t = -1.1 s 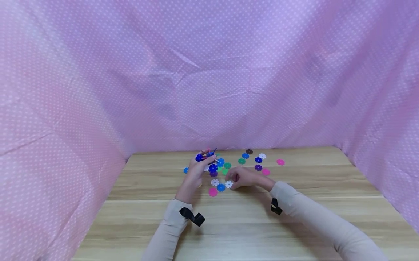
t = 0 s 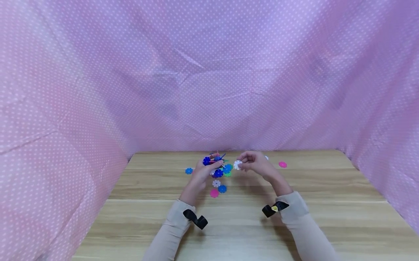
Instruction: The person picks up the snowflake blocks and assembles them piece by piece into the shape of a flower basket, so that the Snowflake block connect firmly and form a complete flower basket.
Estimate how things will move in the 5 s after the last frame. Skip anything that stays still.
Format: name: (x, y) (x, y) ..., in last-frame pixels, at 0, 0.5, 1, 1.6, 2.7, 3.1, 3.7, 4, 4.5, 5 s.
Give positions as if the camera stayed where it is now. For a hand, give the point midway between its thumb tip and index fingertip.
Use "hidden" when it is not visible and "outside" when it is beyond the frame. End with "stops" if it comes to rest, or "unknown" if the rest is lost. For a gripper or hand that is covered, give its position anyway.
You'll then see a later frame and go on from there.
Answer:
white snowflake block: (238, 165) (233, 161) (231, 159) (228, 159) (224, 162) (224, 162) (226, 163) (227, 165) (228, 168) (228, 169)
light blue snowflake block: (223, 188) (223, 188) (223, 188) (223, 188) (223, 188) (221, 187) (231, 186) (237, 180) (235, 157) (232, 158)
right hand: (238, 165) (232, 160) (230, 159) (229, 159) (224, 183) (220, 189) (230, 186) (236, 178) (236, 156) (232, 157)

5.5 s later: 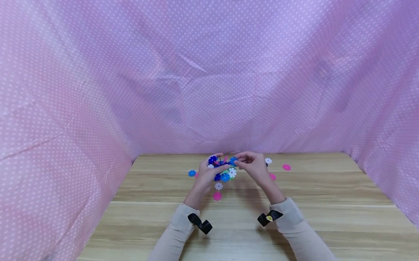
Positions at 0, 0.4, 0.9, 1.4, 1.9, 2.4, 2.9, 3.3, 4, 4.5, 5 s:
multicolored snowflake block assembly: (221, 167) (221, 167) (221, 168) (221, 167) (218, 165) (215, 164) (216, 164) (215, 165) (212, 165) (212, 165) (215, 166)
white snowflake block: (232, 173) (231, 172) (231, 173) (231, 171) (228, 170) (220, 174) (221, 175) (219, 175) (218, 175) (217, 175) (221, 176)
light blue snowflake block: (233, 161) (232, 161) (232, 162) (231, 161) (231, 161) (227, 165) (227, 167) stops
light green snowflake block: (231, 176) (231, 176) (231, 176) (231, 176) (231, 176) (231, 176) (231, 176) (231, 176) (231, 177) (238, 182) (240, 178)
left hand: (224, 160) (224, 161) (224, 161) (224, 159) (218, 156) (217, 155) (218, 158) stops
right hand: (233, 161) (233, 161) (233, 162) (232, 161) (231, 161) (226, 168) (231, 163) (234, 171) (229, 179) (238, 184) (239, 178)

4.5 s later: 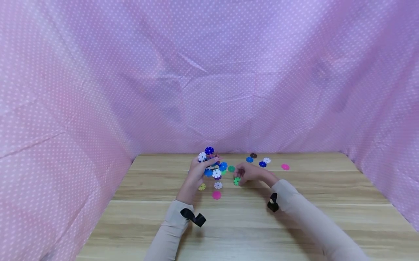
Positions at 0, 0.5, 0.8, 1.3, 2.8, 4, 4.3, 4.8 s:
light green snowflake block: (237, 181) (239, 177) (237, 163) (233, 160) (229, 160) (226, 165) stops
right hand: (237, 183) (238, 177) (237, 163) (231, 160) (228, 161) (264, 169) (269, 177) (270, 177)

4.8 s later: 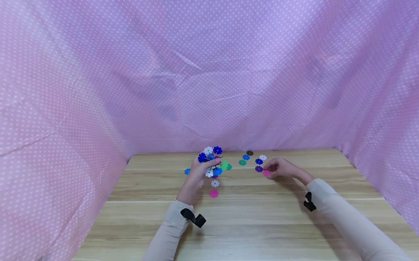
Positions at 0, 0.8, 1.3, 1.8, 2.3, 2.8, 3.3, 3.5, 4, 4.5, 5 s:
multicolored snowflake block assembly: (212, 162) (213, 162) (216, 163) (218, 164) (219, 166) (218, 165) (220, 165) (219, 165) (218, 162) (224, 160) (232, 158)
white snowflake block: (209, 173) (210, 173) (213, 174) (214, 176) (215, 177) (215, 176) (216, 176) (215, 176) (215, 172) (223, 169) hidden
pink snowflake block: (266, 173) (262, 179) (242, 162) (232, 159) (231, 160) (228, 160) (229, 159) (228, 159) (225, 160) hidden hidden
left hand: (216, 159) (217, 159) (220, 160) (221, 161) (222, 162) (221, 159) (221, 160) (219, 160) (217, 155) (217, 153) (216, 150)
right hand: (266, 174) (260, 180) (240, 161) (231, 158) (230, 159) (228, 160) (229, 160) (229, 159) (219, 166) (224, 168) (230, 163)

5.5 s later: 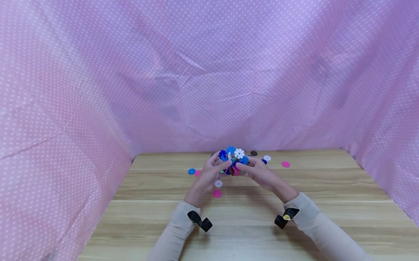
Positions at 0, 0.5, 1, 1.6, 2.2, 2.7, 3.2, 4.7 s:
multicolored snowflake block assembly: (233, 162) (228, 162) (226, 162) (225, 164) (235, 175) (241, 185) stops
purple snowflake block: (264, 169) (264, 169) (264, 169) (264, 169) (264, 169) (262, 170) (255, 174) (254, 178)
left hand: (227, 156) (226, 157) (225, 155) (223, 156) (236, 167) (242, 176) stops
right hand: (233, 164) (233, 168) (236, 166) (261, 162) (263, 172) (260, 171) (254, 174) (252, 175)

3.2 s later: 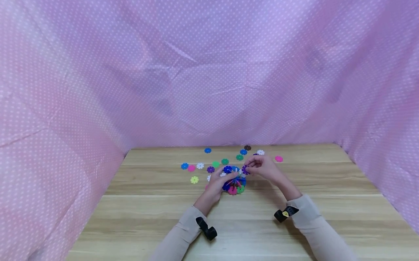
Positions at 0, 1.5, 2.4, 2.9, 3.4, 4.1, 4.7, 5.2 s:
purple snowflake block: (245, 170) (245, 174) (248, 177) stops
pink snowflake block: (279, 159) (279, 159) (279, 157) (278, 160) (254, 162) (244, 167) (242, 167) (244, 171)
right hand: (246, 169) (244, 170) (278, 158) (276, 162) (254, 162) (243, 165) (241, 167) (242, 170)

